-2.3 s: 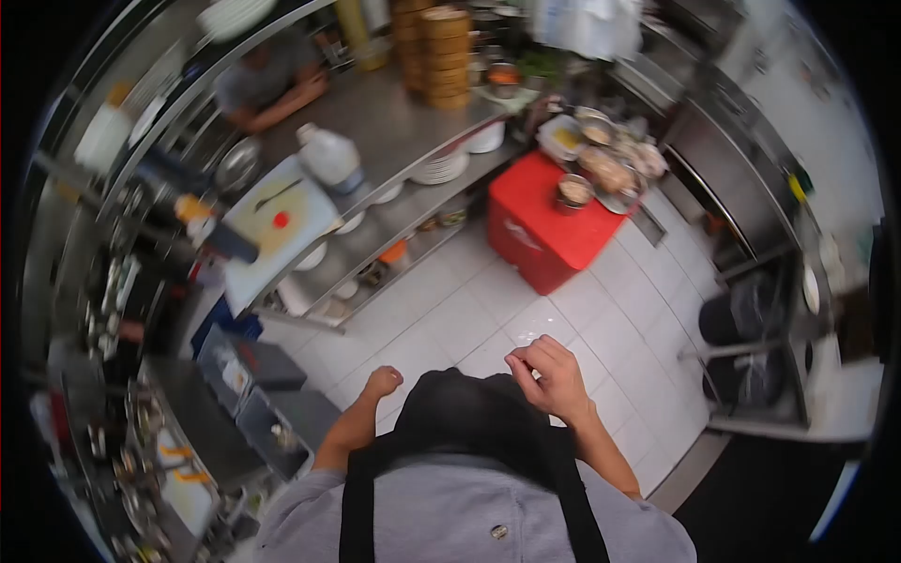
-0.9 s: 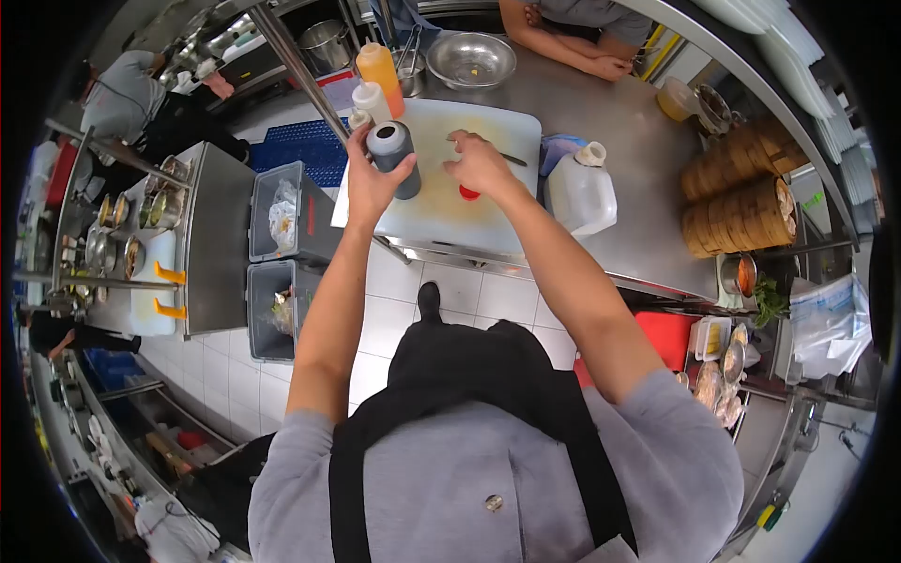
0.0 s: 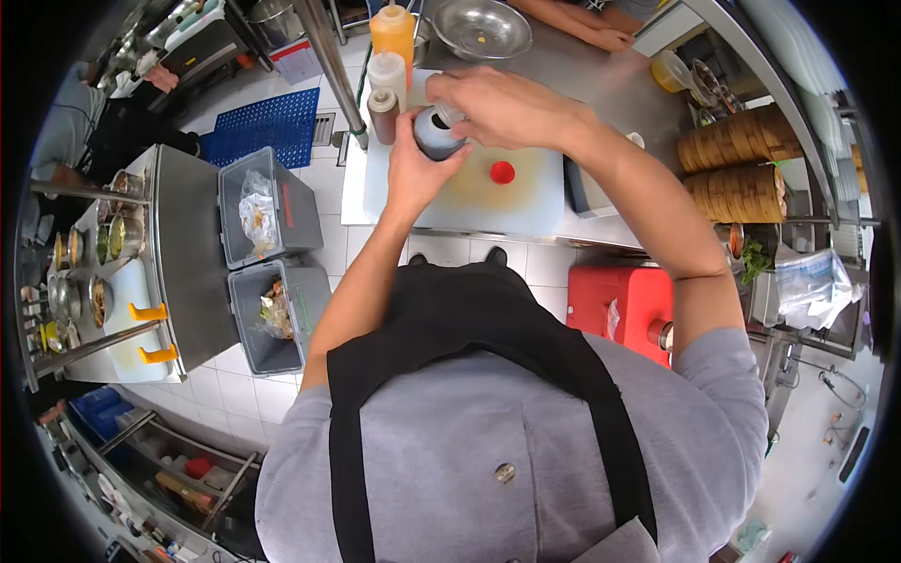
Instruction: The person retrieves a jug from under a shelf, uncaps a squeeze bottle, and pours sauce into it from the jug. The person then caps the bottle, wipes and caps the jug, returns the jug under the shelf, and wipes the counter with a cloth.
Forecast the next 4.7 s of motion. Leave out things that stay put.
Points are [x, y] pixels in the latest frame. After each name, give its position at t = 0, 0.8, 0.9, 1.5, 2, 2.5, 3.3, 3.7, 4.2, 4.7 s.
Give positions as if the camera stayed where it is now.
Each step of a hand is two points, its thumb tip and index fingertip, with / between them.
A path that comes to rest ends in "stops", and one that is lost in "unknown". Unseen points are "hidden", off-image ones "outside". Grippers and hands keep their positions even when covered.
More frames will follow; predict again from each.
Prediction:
dark sauce squeeze bottle: [435, 137] [416, 141] stops
translucent nozzle cap: [449, 114] [441, 117] [440, 117] [436, 121] [440, 122] [433, 120] [444, 118] [430, 126] [442, 119] [433, 123]
right hand: [463, 125]/[429, 96] [463, 132]/[422, 109] [460, 134]/[421, 108] [462, 129]/[417, 95] [461, 132]/[422, 116] [447, 138]/[376, 95] [441, 144]/[430, 108] [465, 132]/[402, 121] [453, 136]/[433, 105] [462, 129]/[419, 123]

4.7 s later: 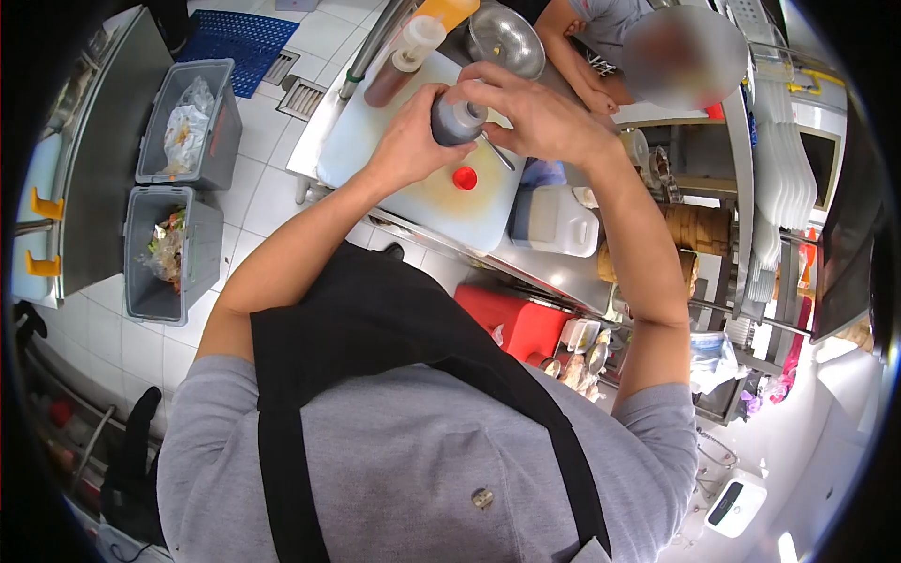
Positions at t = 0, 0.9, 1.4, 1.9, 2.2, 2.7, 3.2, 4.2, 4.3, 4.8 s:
dark sauce squeeze bottle: [453, 121] [451, 121] [448, 121] [452, 122] [434, 132] [432, 125] [475, 66] [466, 45] stops
translucent nozzle cap: [470, 108] [474, 109] [471, 111] [472, 111] [481, 117] [467, 116] [524, 38] [505, 20] stops
left hand: [470, 146]/[449, 92] [477, 146]/[451, 91] [475, 145]/[451, 95] [471, 155]/[458, 98] [455, 164]/[463, 111] [445, 154]/[443, 102] [349, 184]/[344, 161] [373, 175]/[370, 151] [398, 180]/[399, 153] [518, 213]/[519, 185]
right hand: [490, 128]/[461, 102] [481, 130]/[443, 80] [471, 130]/[479, 102] [452, 137]/[465, 83] [441, 131]/[444, 73] [435, 125]/[472, 83] [486, 51]/[523, 36] [521, 46]/[548, 45] [541, 92]/[543, 92] [631, 255]/[617, 247]

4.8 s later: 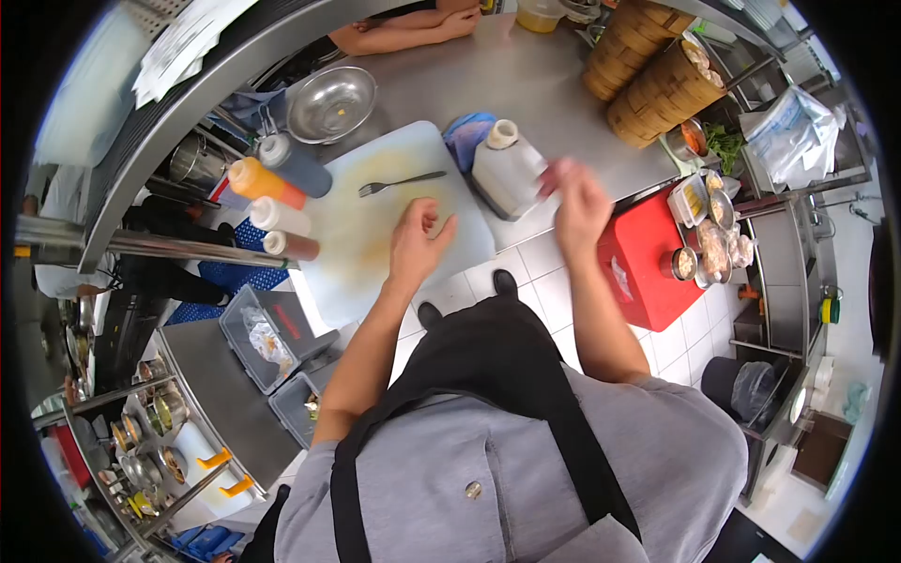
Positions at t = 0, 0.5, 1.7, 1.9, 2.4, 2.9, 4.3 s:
white paper napkin: hidden hidden hidden hidden [573, 177] [491, 123] [511, 122]
left hand: [455, 225]/[432, 204] [552, 164]/[503, 143] unknown
right hand: [559, 164]/[540, 170] [492, 129]/[488, 129] [595, 127]/[590, 134] [609, 111]/[601, 117] [580, 157]/[567, 152] [503, 117]/[490, 116] [521, 127]/[508, 125]

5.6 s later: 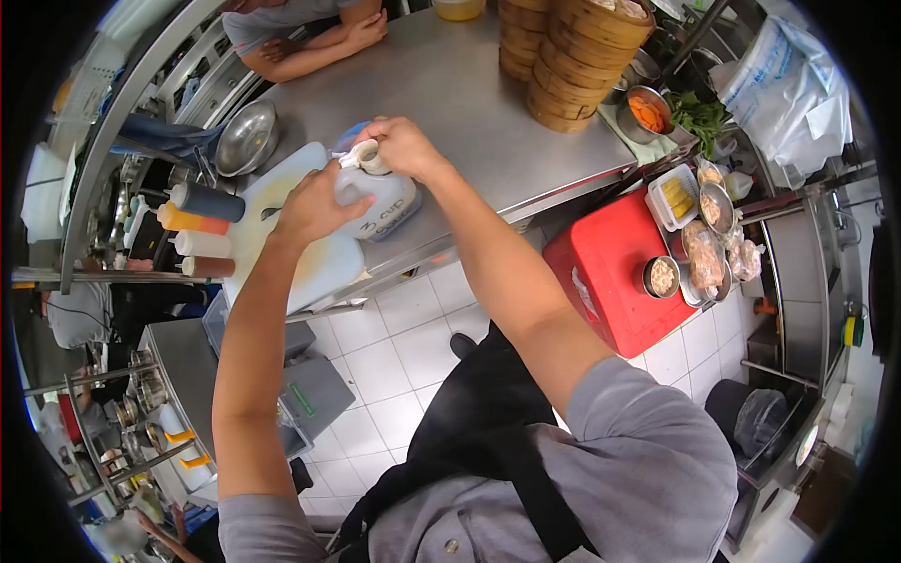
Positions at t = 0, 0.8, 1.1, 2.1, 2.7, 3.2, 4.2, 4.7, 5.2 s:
large plastic sauce jug: [377, 197] [373, 206] [365, 207] [351, 227] [356, 223] [354, 228] [354, 228] [350, 226] [348, 218]
white paper napkin: [355, 155] [361, 173] [359, 174] [351, 179] [364, 177] [351, 167] [374, 163] [398, 128] [379, 148]
left hand: [362, 194]/[339, 171] [371, 191]/[334, 184] [373, 190]/[337, 184] [374, 210]/[351, 186] [375, 208]/[351, 185] [376, 212]/[352, 188] [378, 208]/[351, 185] [377, 206]/[346, 184] [376, 198]/[342, 181]
right hand: [373, 151]/[353, 147] [370, 153]/[363, 146] [346, 158]/[332, 158] [369, 177]/[349, 173] [365, 177]/[362, 168] [386, 174]/[361, 175] [378, 170]/[383, 150] [392, 128]/[395, 133] [379, 156]/[384, 149]

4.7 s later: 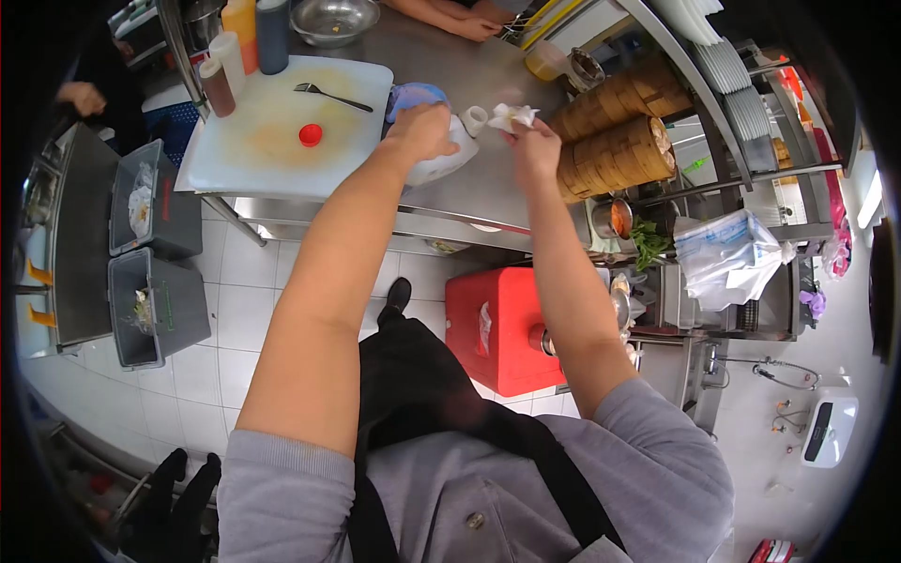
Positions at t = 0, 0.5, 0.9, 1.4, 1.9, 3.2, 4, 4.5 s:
large plastic sauce jug: [443, 151] [439, 147] [428, 142] [438, 143] [418, 147] [428, 138] [425, 147] [425, 147]
white paper napkin: [511, 118] [482, 118] [477, 121] [490, 135] [479, 127] [483, 160] hidden hidden
left hand: [455, 153]/[436, 120] [453, 148]/[433, 115] [444, 134]/[434, 116] [454, 147]/[432, 116] [449, 133]/[437, 121] [453, 138]/[426, 115] [324, 469]/[343, 455] outside
right hand: [509, 115]/[504, 119] [480, 123]/[483, 122] [472, 122]/[473, 122] [494, 140]/[494, 137] [470, 125]/[479, 121] [490, 140]/[481, 143] [374, 497]/[360, 497] outside

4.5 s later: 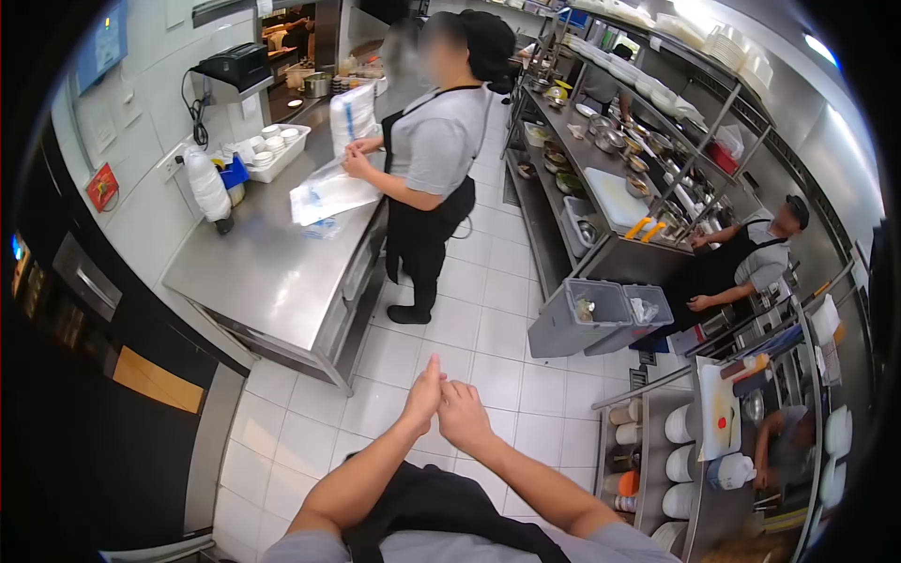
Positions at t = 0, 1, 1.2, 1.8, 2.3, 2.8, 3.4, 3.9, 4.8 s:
white paper napkin: hidden hidden hidden hidden hidden hidden hidden [841, 336] [832, 314]
left hand: [428, 359]/[444, 381] [251, 265]/[251, 266] [252, 262]/[250, 264] [253, 264]/[250, 265] [252, 263]/[250, 267] [385, 424]/[384, 421] [461, 427]/[465, 416] [820, 336]/[820, 331] [833, 321]/[831, 314]

